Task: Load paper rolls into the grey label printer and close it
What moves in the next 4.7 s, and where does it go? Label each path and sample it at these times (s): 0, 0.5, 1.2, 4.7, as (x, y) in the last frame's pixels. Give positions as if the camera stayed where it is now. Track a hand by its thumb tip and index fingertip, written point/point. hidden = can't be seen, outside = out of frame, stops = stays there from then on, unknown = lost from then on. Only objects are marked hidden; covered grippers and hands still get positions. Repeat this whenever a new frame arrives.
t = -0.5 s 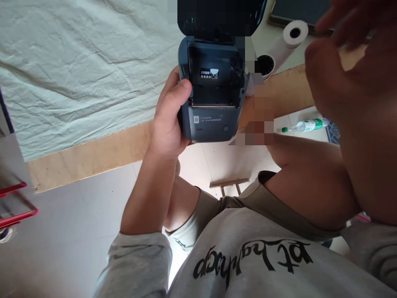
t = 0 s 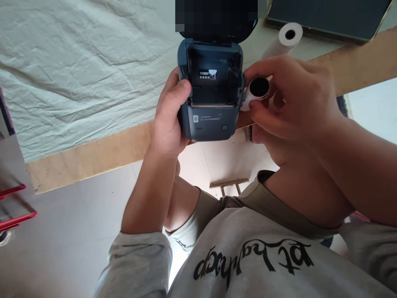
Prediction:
right hand: (257, 104)/(248, 79) (250, 106)/(245, 88) unknown

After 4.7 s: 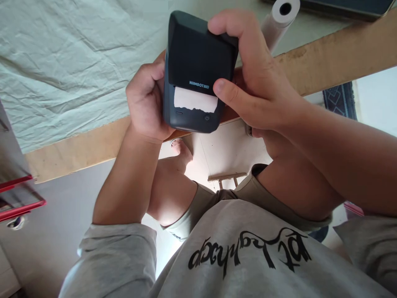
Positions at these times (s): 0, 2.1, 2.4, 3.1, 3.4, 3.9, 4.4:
thin paper roll with wide black core: hidden hidden (314, 4) outside outside outside hidden
thick paper roll with narrow core: (274, 26) (274, 26) (274, 26) (296, 19) (253, 73) (249, 68) (265, 11)
left hand: (171, 60)/(176, 70) (162, 49)/(193, 55) (164, 55)/(195, 52) (158, 75)/(194, 53) (158, 68)/(195, 54) (163, 74)/(195, 55) (153, 65)/(187, 61)

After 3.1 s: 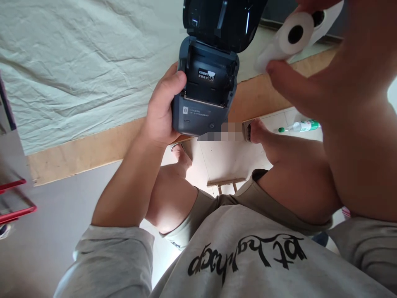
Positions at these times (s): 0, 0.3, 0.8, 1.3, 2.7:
grey label printer: (206, 81) (206, 83) (207, 83) (205, 84) (207, 91)
thick paper roll with narrow core: (287, 43) (252, 84) (249, 80) (262, 38) hidden
left hand: (168, 84)/(200, 66) (169, 79)/(201, 67) (172, 83)/(201, 68) (166, 76)/(194, 73) (194, 118)/(191, 51)
right hand: (275, 71)/(287, 6) (256, 95)/(247, 65) (238, 98)/(239, 72) (255, 82)/outside (267, 50)/outside

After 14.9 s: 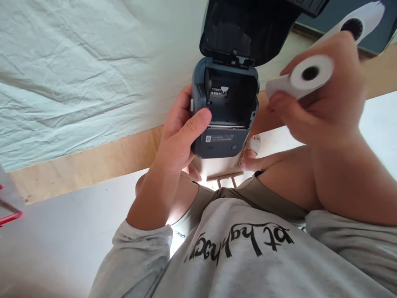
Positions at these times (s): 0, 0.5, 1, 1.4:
thin paper roll with wide black core: (344, 31) (344, 31) (339, 45) (337, 58)
thick paper roll with narrow core: (303, 79) (278, 86) stops
left hand: (205, 104)/(214, 89) (207, 103)/(214, 87) (214, 104)/(217, 90) (207, 106)/(216, 90)

